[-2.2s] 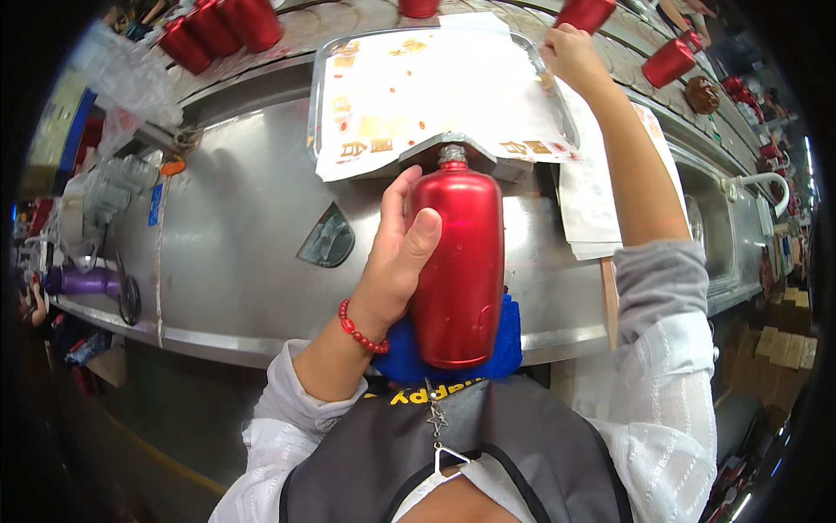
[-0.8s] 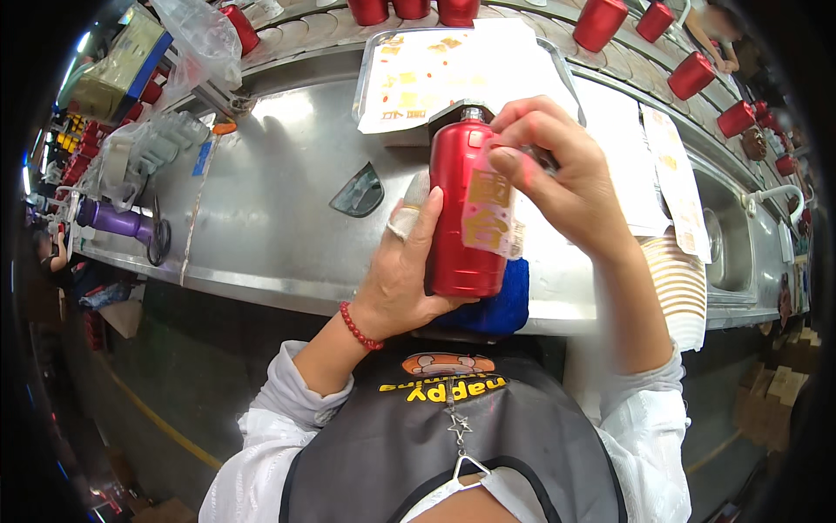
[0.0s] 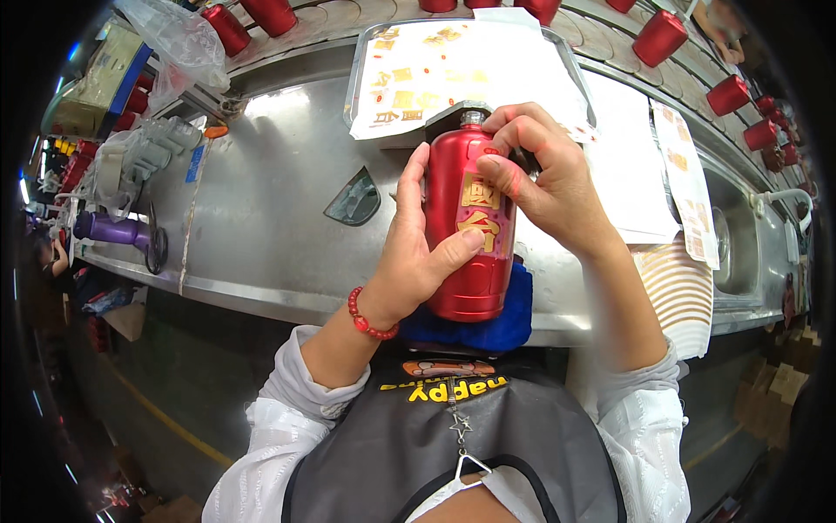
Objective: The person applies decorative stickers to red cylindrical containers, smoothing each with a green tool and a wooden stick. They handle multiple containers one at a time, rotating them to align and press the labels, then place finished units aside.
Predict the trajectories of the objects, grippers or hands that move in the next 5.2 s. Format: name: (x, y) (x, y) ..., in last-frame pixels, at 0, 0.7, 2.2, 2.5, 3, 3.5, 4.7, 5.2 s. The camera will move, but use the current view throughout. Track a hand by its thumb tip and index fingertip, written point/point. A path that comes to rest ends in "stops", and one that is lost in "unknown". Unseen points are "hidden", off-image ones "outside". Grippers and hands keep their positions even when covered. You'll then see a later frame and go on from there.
green scraper: (525, 160) (520, 157) (529, 184) (528, 184) hidden hidden (531, 199) (530, 201)
left hand: (479, 229)/(431, 149) (478, 224)/(431, 148) (459, 154)/(448, 135) (465, 148)/(452, 137) (475, 150)/(457, 137) (437, 147)/(442, 126) (473, 172)/(443, 133) (474, 146)/(452, 135)
right hand: (481, 166)/(496, 156) (476, 164)/(496, 154) (492, 183)/(506, 137) (491, 185)/(506, 141) (507, 161)/(502, 134) (500, 148)/(502, 144) (500, 201)/(517, 149) (495, 207)/(515, 150)

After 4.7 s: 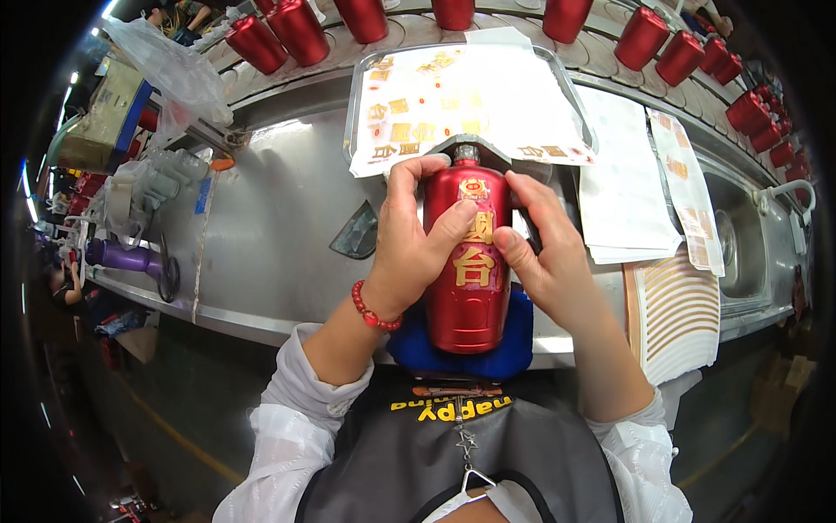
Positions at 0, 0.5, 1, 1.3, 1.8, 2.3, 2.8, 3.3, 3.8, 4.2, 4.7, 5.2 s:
green scraper: (526, 229) (526, 231) (539, 218) (563, 201) (527, 183) (491, 165) (541, 164) (507, 192) (543, 220) (506, 286) (521, 270) (493, 273)
left hand: (469, 206)/(439, 166) (469, 179)/(449, 168) (463, 173)/(453, 162) (469, 173)/(452, 164) (455, 172)/(448, 163) (480, 282)/(488, 235) (464, 235)/(485, 201) (435, 255)/(439, 210) (474, 323)/(495, 269) (430, 288)/(416, 228) (452, 202)/(445, 153) (469, 341)/(424, 253)
right hand: (496, 234)/(512, 179) (491, 240)/(510, 180) (511, 222)/(524, 168) (555, 181)/(547, 136) (523, 219)/(488, 184) (474, 156)/(466, 135) (532, 141)/(529, 135) (495, 197)/(499, 174) (534, 202)/(538, 190) (487, 295)/(500, 274) (524, 246)/(519, 240) (498, 284)/(506, 270)

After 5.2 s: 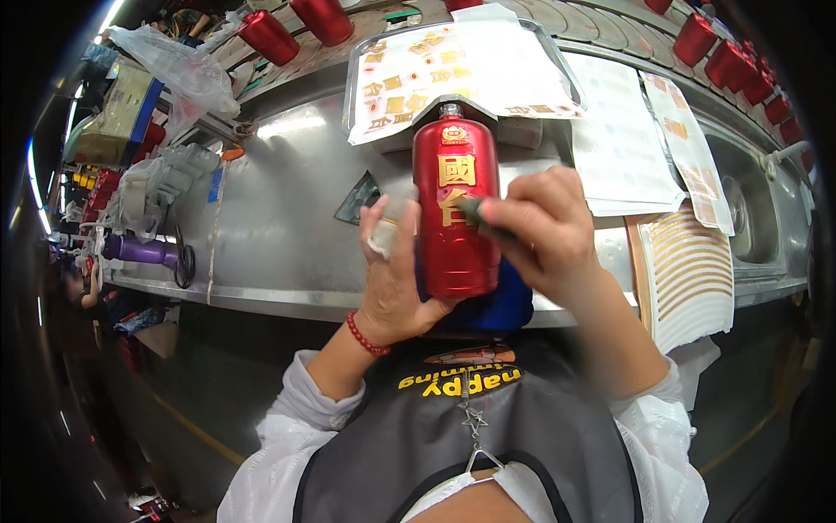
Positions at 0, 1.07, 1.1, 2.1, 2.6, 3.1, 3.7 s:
gold Chinese character sticker: (456, 186) (470, 193) (475, 193) (444, 184) (443, 185) (441, 187) (437, 196)
green scraper: (483, 217) (530, 223) (534, 226) (588, 191) (607, 178) hidden hidden
white cover paper sheet: (618, 133) (618, 133) (618, 133) (615, 137) (618, 129) (613, 124) (605, 95)
left hand: (469, 295)/(417, 205) (464, 279)/(485, 191) (470, 272)/(498, 194) (474, 303)/(453, 220) unknown
right hand: (490, 229)/(494, 211) (530, 201)/(528, 201) (536, 202)/(533, 202) (591, 200)/(600, 181) (593, 196)/(601, 184) (615, 164)/(614, 162) (610, 134)/(624, 126)

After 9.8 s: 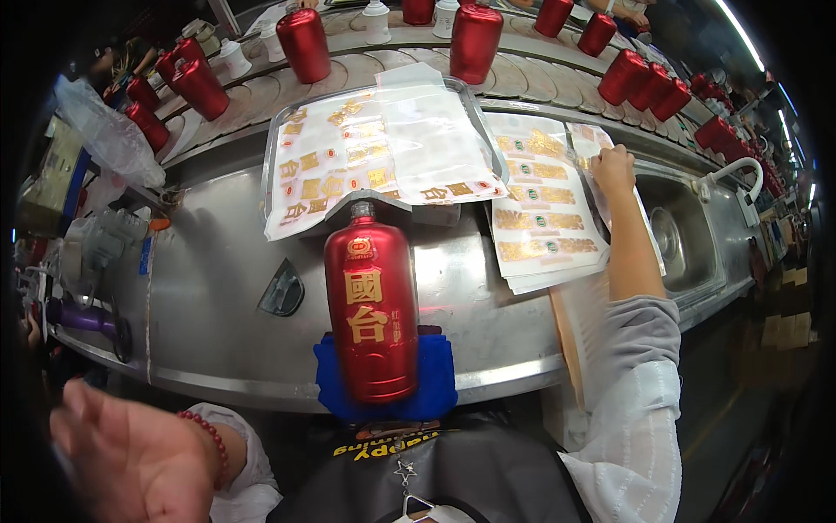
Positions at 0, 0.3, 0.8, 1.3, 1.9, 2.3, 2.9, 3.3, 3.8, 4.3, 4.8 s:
ornate gold band sticker: hidden (567, 133) (496, 260) (435, 351) (388, 351) (386, 350) (390, 350) (391, 349) (390, 348) (383, 351) (390, 346)
right hand: (596, 155)/(600, 154) (576, 113)/(587, 114) (553, 203)/(587, 191) (509, 326)/(528, 325) (447, 334)/(458, 341) (448, 332)/(456, 340) (449, 337)/(457, 343) (448, 335)/(457, 343) (444, 334)/(454, 342) (421, 347)/(432, 282) (407, 371)/(426, 278)

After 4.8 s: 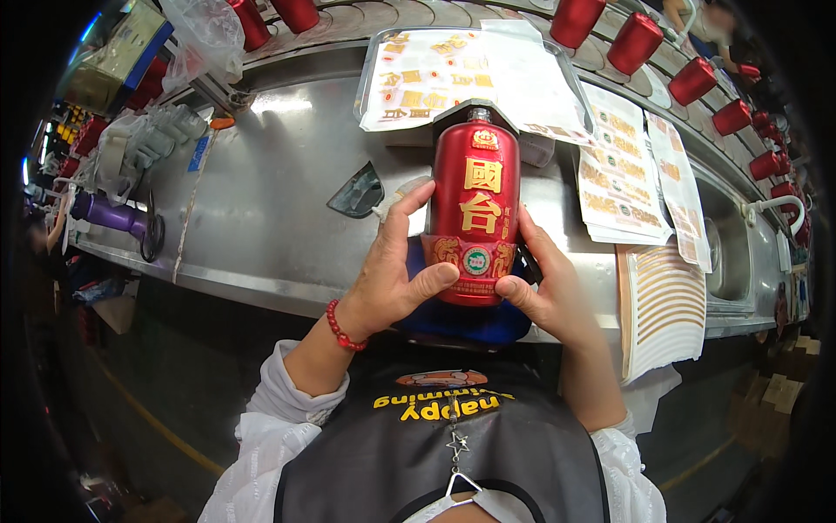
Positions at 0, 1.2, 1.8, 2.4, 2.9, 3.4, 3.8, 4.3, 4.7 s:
gold Chinese character sticker: (482, 192) (504, 195) (507, 196) (478, 189) (440, 193) (438, 188) (440, 177) (441, 177) (442, 189)
green scraper: (528, 263) (522, 288) (525, 290) (518, 270) hidden hidden hidden (537, 247) (501, 258)
ornate gold band sticker: (474, 261) (486, 264) (472, 257) (471, 257) (465, 253) (466, 251) (468, 256) (470, 254) (457, 252)
right hand: (491, 288)/(520, 204) (526, 267)/(529, 255) (527, 269)/(530, 256) (509, 292)/(492, 261) (524, 292)/(508, 255) (520, 293)/(502, 253) (515, 284)/(498, 246) (530, 236)/(535, 216) (515, 276)/(515, 254)

